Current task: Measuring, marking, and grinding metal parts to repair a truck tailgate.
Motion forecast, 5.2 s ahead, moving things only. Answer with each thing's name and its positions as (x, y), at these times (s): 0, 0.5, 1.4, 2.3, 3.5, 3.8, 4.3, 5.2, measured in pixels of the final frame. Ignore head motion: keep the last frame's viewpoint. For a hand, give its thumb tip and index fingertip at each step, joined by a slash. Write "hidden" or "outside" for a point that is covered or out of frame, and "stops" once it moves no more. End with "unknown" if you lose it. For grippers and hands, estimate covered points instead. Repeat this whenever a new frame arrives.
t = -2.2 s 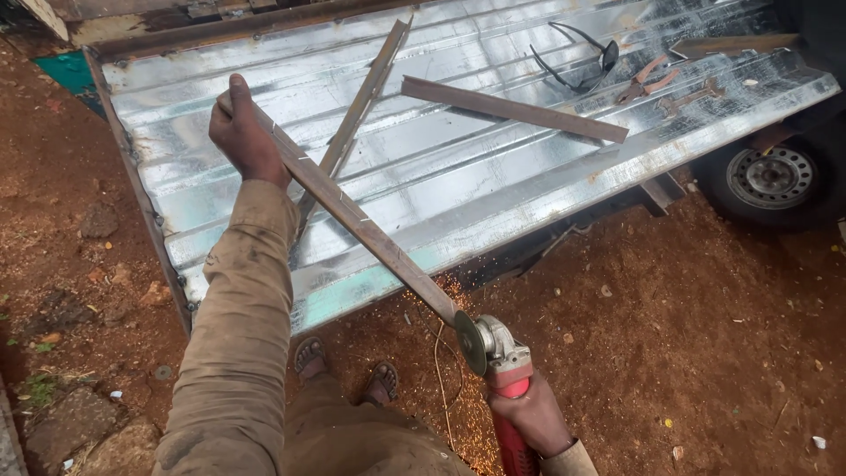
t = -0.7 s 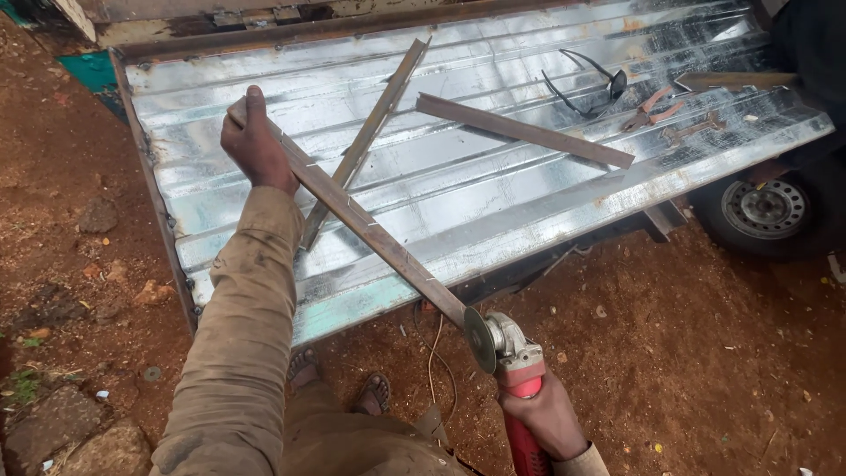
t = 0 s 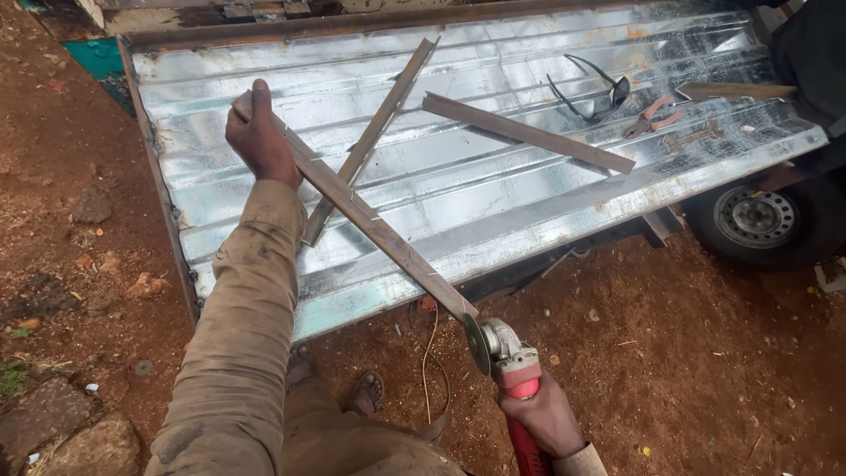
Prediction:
rusty angle iron with chalk marks: (357, 212) (355, 206) (357, 205) (358, 204) (359, 207) (360, 205) (359, 203) (308, 227)
red angle grinder: (521, 390) (522, 386) (523, 381) (525, 376) (529, 369) (530, 362) (530, 360) (504, 412)
left hand: (259, 83)/(266, 95) (263, 80)/(269, 91) (267, 80)/(272, 91) (266, 79)/(271, 91) (260, 81)/(266, 94) (261, 82)/(265, 93) (261, 81)/(266, 93) (184, 104)/(188, 118)
right hand: (503, 399)/(518, 378) (503, 390)/(513, 372) (502, 384)/(511, 364) (505, 378)/(515, 357) (510, 373)/(520, 349) (511, 366)/(519, 348) (511, 363)/(522, 343) (497, 418)/(493, 395)

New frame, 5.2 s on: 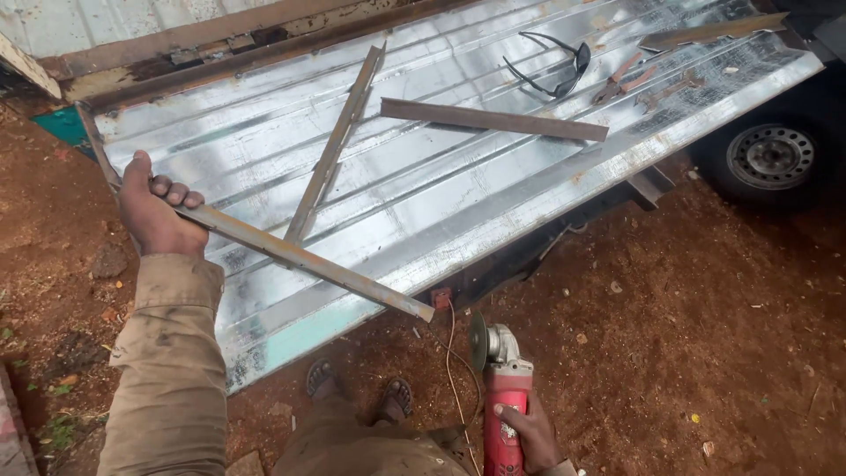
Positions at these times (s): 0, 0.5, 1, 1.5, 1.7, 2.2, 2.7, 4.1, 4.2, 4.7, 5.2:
rusty angle iron with chalk marks: (280, 250) (265, 262) (263, 260) (261, 262) (261, 262) (260, 259) (265, 260) (316, 230) (339, 233) (378, 252) (382, 249)
red angle grinder: (506, 399) (473, 397) (471, 396) (470, 393) (467, 391) (470, 386) (478, 389) (518, 410) (519, 417) (495, 420) (483, 393)
left hand: (134, 157)/(142, 169) (111, 185)/(119, 194) (114, 180)/(122, 190) (116, 183)/(122, 195) (117, 181)/(123, 194) (123, 177)/(126, 193) (121, 179)/(126, 183) (181, 115)/(205, 122) (226, 109)/(242, 117) (297, 114)/(329, 139) (309, 108)/(340, 134)
right hand: (498, 406)/(495, 384) (454, 408)/(473, 367) (454, 406)/(474, 360) (454, 403)/(470, 358) (452, 403)/(467, 356) (453, 395)/(471, 343) (462, 403)/(476, 352) (525, 421)/(501, 418) (525, 424)/(506, 416) (482, 419)/(488, 401) (462, 395)/(466, 377)

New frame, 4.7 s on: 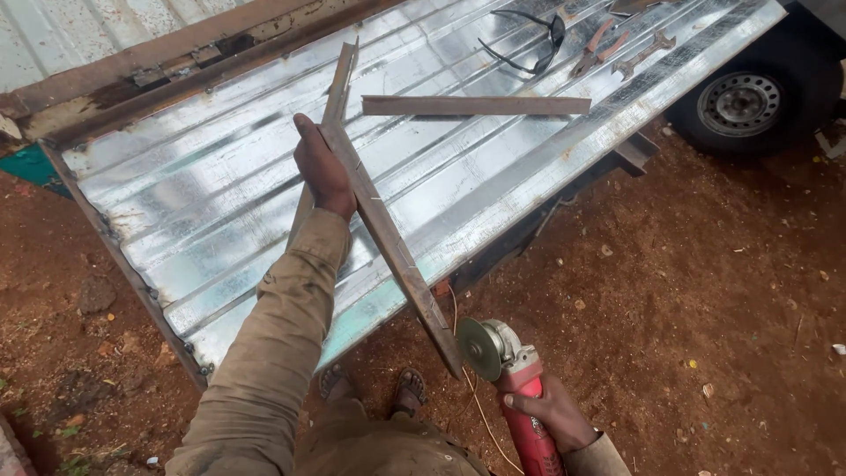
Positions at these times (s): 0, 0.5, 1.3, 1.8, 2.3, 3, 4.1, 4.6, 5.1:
red angle grinder: (524, 397) (510, 373) stops
left hand: (297, 116)/(331, 138) (308, 108)/(341, 133) (315, 105)/(345, 130) (323, 102)/(353, 128) (327, 98)/(356, 129) (330, 99)/(356, 136) (334, 98)/(358, 136) stops
right hand: (511, 398)/(513, 379) (491, 377)/(491, 360) (487, 380)/(488, 366) (483, 381)/(484, 365) (486, 378)/(485, 365) (490, 380)/(491, 370) (489, 379)/(488, 366) stops

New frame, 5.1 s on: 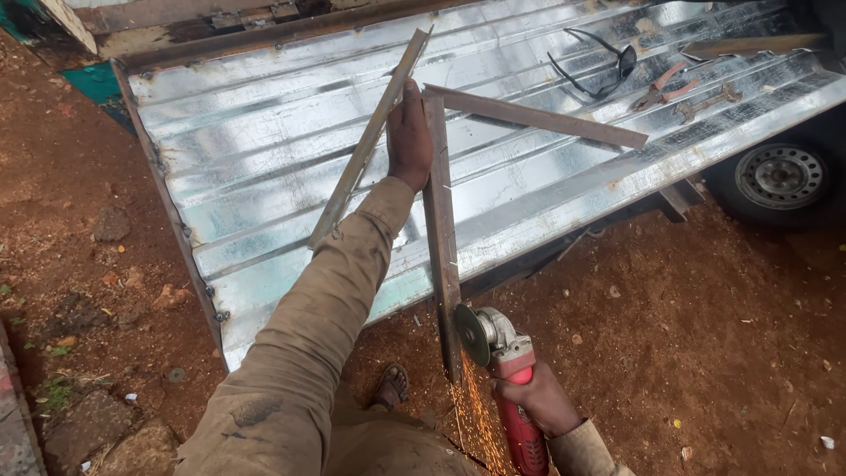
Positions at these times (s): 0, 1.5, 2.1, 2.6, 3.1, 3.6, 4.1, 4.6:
left hand: (409, 82)/(423, 122) (407, 81)/(420, 122) (383, 83)/(406, 112) (390, 81)/(410, 115) (392, 78)/(410, 113) (385, 82)/(410, 108) (387, 79)/(413, 103) (390, 82)/(414, 110)

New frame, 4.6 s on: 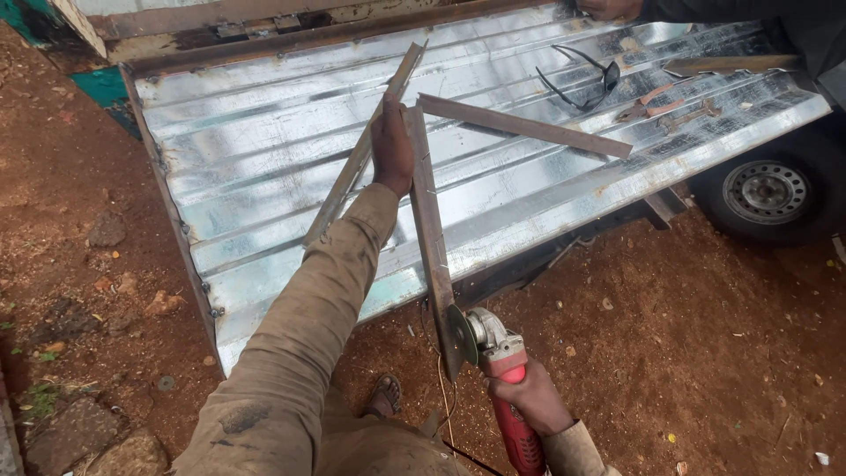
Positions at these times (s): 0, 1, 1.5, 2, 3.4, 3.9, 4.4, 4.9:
rusty angle iron with chalk marks: (432, 242) (436, 255) stops
red angle grinder: (509, 381) (508, 335) stops
left hand: (385, 95)/(408, 123) (401, 113)/(417, 146) (400, 112)/(417, 146) (401, 112)/(418, 147) (408, 117)/(423, 150) stops
right hand: (489, 384)/(493, 369) (490, 337)/(490, 326) stops

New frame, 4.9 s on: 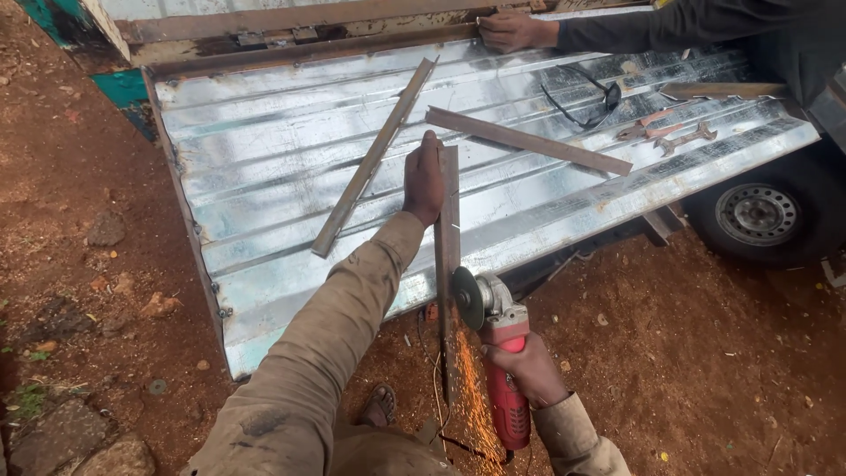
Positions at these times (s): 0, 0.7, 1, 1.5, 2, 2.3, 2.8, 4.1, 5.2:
rusty angle iron with chalk marks: (447, 274) (447, 274) (449, 276) (448, 275) (448, 274) (448, 274) (448, 275) (446, 275) (448, 302)
left hand: (428, 133)/(438, 167) (428, 134)/(442, 164) (427, 136)/(443, 165) (428, 135)/(441, 166) (431, 134)/(443, 165) (431, 133)/(444, 166) (428, 133)/(442, 164) (424, 132)/(435, 164) (429, 162)/(439, 201)

